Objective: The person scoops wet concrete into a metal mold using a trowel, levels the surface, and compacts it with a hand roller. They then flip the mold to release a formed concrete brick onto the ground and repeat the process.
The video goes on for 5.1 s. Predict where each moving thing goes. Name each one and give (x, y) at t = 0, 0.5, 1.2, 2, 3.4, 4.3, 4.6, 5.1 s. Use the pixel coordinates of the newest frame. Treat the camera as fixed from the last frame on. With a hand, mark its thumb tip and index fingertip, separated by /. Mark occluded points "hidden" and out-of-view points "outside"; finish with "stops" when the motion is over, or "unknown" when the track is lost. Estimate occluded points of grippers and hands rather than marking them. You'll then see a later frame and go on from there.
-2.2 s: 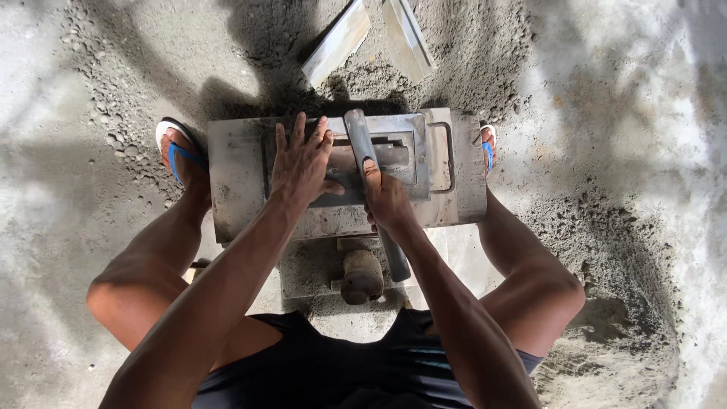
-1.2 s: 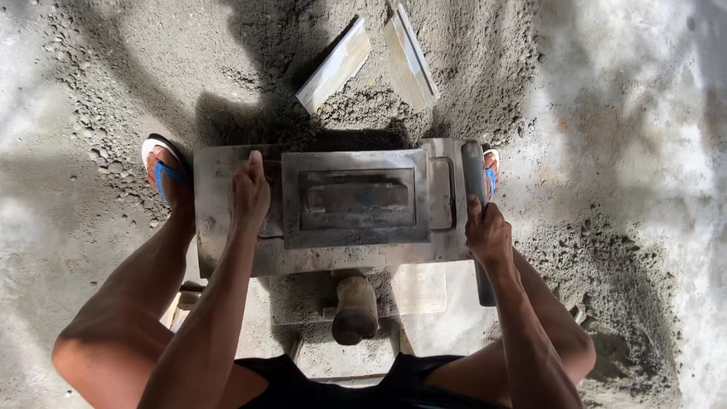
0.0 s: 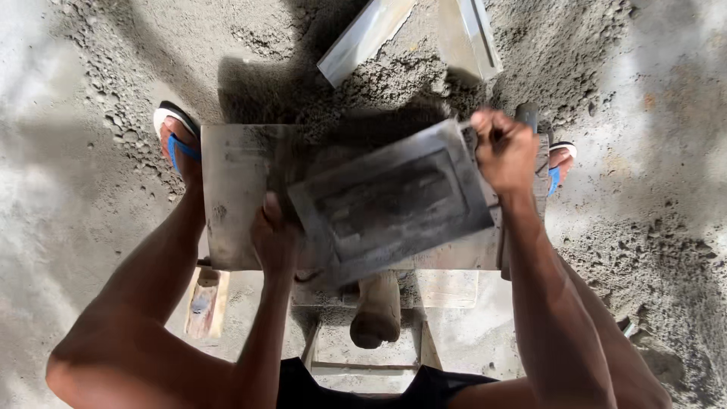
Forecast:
rectangular metal mold with handles: (390, 202) (386, 276) (387, 297) (357, 305) stops
metal press lid with raised grip: (390, 202) (385, 280) (393, 346) (394, 347) (239, 184) stops
gray concrete brick: hidden hidden (390, 312) (380, 346) (380, 346) (286, 268) hidden hidden
right hand: (487, 123)/(476, 133) (488, 324)/(445, 303) (474, 276)/(453, 281) outside/(452, 399) (380, 291)/(366, 264) (437, 204)/(413, 208) unknown

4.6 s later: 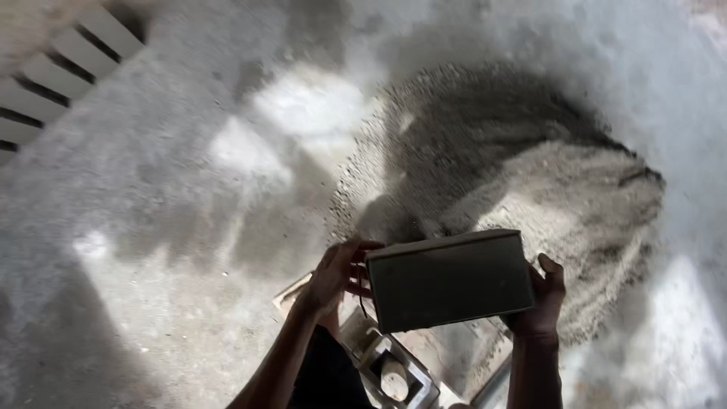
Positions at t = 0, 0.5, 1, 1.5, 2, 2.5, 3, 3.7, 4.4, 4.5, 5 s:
gray concrete brick: (449, 281) outside outside outside outside outside outside outside outside outside hidden
black rectangular base board: hidden hidden hidden hidden (165, 24) (169, 29) (165, 25) outside outside outside (284, 349)
left hand: (357, 235)/(378, 247) (99, 103)/(165, 121) outside outside (120, 7)/(127, 12) (136, 22)/(137, 20) (132, 21)/(145, 31) (91, 0)/(104, 1) outside (19, 281)/(33, 287) (324, 304)/(326, 297)
right hand: (533, 265)/(504, 253) outside outside outside (159, 4)/(157, 0) (157, 3)/(160, 7) outside/(157, 7) outside outside outside (238, 383)/outside

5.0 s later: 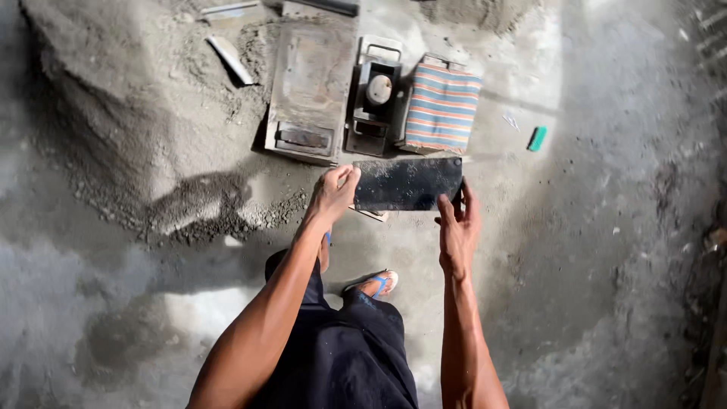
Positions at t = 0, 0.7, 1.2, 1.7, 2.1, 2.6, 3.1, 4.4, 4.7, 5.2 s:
rectangular metal mold with handles: (378, 89) (378, 89) (378, 89) (378, 89) (378, 89) (378, 89) (375, 90) (305, 67) (295, 64) (303, 65)
black rectangular base board: (408, 184) (321, 11) (337, 43) (297, 60) (310, 74) (307, 79) (304, 73) (304, 73) (304, 73) hidden
flat metal scraper trowel: (231, 60) (231, 60) (231, 60) (231, 60) (231, 60) (231, 60) (231, 60) (231, 60) (231, 60) (197, 84)
flat metal scraper trowel: (231, 13) (231, 13) (231, 13) (231, 13) (231, 13) (231, 13) (231, 13) (231, 13) (231, 13) (209, 8)
left hand: (358, 175)/(356, 177) (266, 0)/(266, 28) (324, 49)/(314, 70) (293, 59)/(283, 78) (301, 76)/(289, 95) (315, 84)/(298, 102) (364, 109)/(358, 116) (282, 119)/(291, 120) (271, 117)/(278, 122) (195, 73)/(195, 80)
right hand: (441, 202)/(464, 186) outside (333, 2)/outside (294, 31)/(286, 20) (305, 45)/(296, 36) (323, 46)/(318, 38) (383, 53)/(378, 52) (302, 7)/(313, 17) (293, 3)/(302, 9) (219, 4)/outside

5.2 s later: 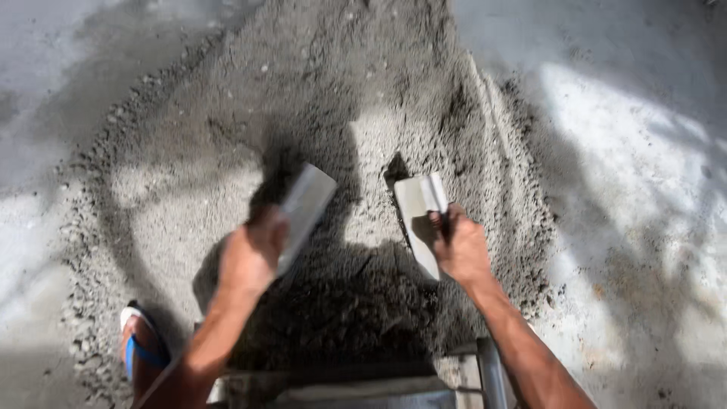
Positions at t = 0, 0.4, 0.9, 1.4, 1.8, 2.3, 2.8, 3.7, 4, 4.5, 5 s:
flat metal scraper trowel: (300, 216) (230, 154) (293, 256) (310, 268) (300, 282) (334, 357) outside (255, 383) outside outside (335, 395)
flat metal scraper trowel: (423, 224) (442, 151) (412, 257) (405, 260) (445, 293) (468, 401) outside (330, 365) outside outside outside
left hand: (285, 227)/(280, 223) (238, 165)/(232, 171) (296, 269)/(290, 268) (307, 294)/(305, 279) (298, 329)/(291, 301) (315, 395)/(316, 364) outside outside/(254, 394) outside outside outside/(332, 402)
right hand: (437, 237)/(443, 226) (435, 160)/(446, 173) (422, 265)/(424, 269) (407, 273)/(401, 284) (437, 313)/(432, 313) (468, 404)/outside outside (362, 387)/(361, 360) outside outside outside

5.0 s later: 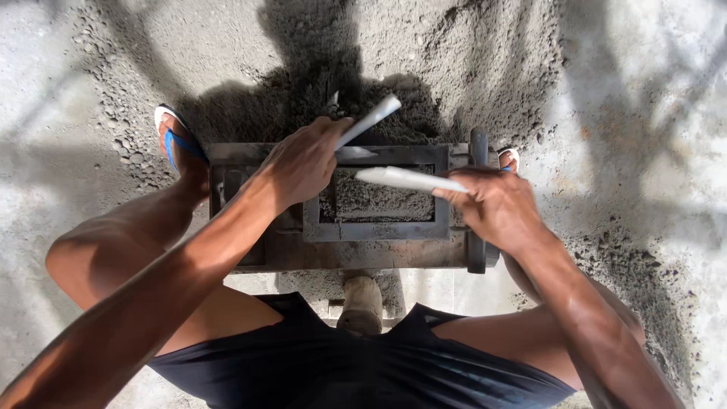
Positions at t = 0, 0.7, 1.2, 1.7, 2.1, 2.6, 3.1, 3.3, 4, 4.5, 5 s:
gray metal pipe roller: (477, 201) (477, 201) (477, 201) (477, 201) (477, 201) (477, 201) (477, 201) (477, 201) (477, 201) (477, 201) (540, 179)
flat metal scraper trowel: (354, 128) (329, 135) (250, 167) (324, 41) (337, 66) stops
flat metal scraper trowel: (415, 181) (419, 226) (520, 182) (447, 41) (429, 70) stops
wooden tamper block: hidden hidden hidden (194, 307) (194, 307) (194, 307) (194, 307) (181, 316) (175, 195) (417, 186) (404, 183)
left hand: (343, 157)/(351, 134) (325, 170)/(323, 145) (253, 193)/(248, 181) (315, 46)/(313, 35) (283, 117)/(282, 120) (261, 155)/(257, 173) (153, 276)/(127, 267) (204, 304)/(178, 292) (217, 197)/(190, 158) (446, 213)/(425, 174) (437, 210)/(425, 176)
right hand: (446, 193)/(438, 184) (459, 231)/(452, 226) (511, 205)/(513, 218) (458, 59)/(459, 61) (476, 129)/(478, 129) (487, 178)/(481, 176) (110, 235)/(105, 240) (125, 288)/(137, 289) (412, 167)/(412, 172) (472, 182)/(492, 177) (546, 157)/(535, 152)

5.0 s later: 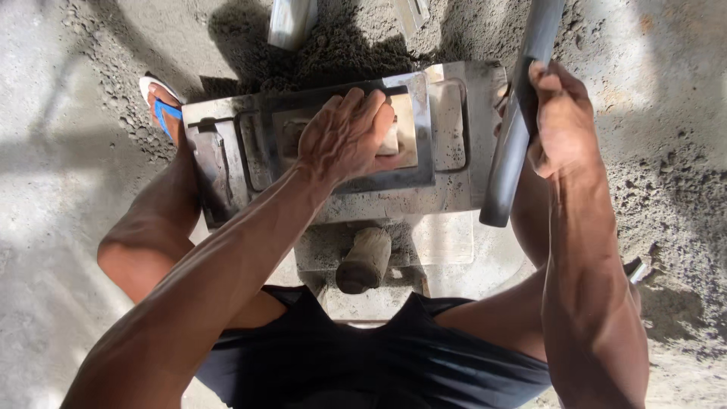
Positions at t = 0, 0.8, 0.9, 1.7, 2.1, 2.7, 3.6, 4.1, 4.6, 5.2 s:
gray metal pipe roller: (523, 108) (331, 218) (361, 216) (358, 196) (346, 199) (349, 176) (336, 222) (389, 212) (406, 130) (314, 199)
wooden tamper block: (352, 136) (321, 152) (323, 151) (325, 146) (330, 149) (327, 148) (320, 155) (323, 148) (338, 145) (56, 216)
left hand: (401, 163)/(379, 125) (303, 201)/(290, 125) (302, 202)/(290, 124) (308, 198)/(292, 124) (306, 198)/(292, 121) (308, 192)/(289, 121) (309, 193)/(289, 124) (328, 186)/(307, 114) (355, 177)/(333, 134) (114, 220)/(69, 194)
right hand: (525, 76)/(518, 71) (338, 180)/(336, 193) (354, 165)/(345, 200) (348, 180)/(355, 192) (331, 190)/(341, 192) (345, 175)/(351, 184) (335, 188)/(335, 226) (387, 171)/(375, 205) (410, 159)/(407, 133) (99, 221)/(60, 175)

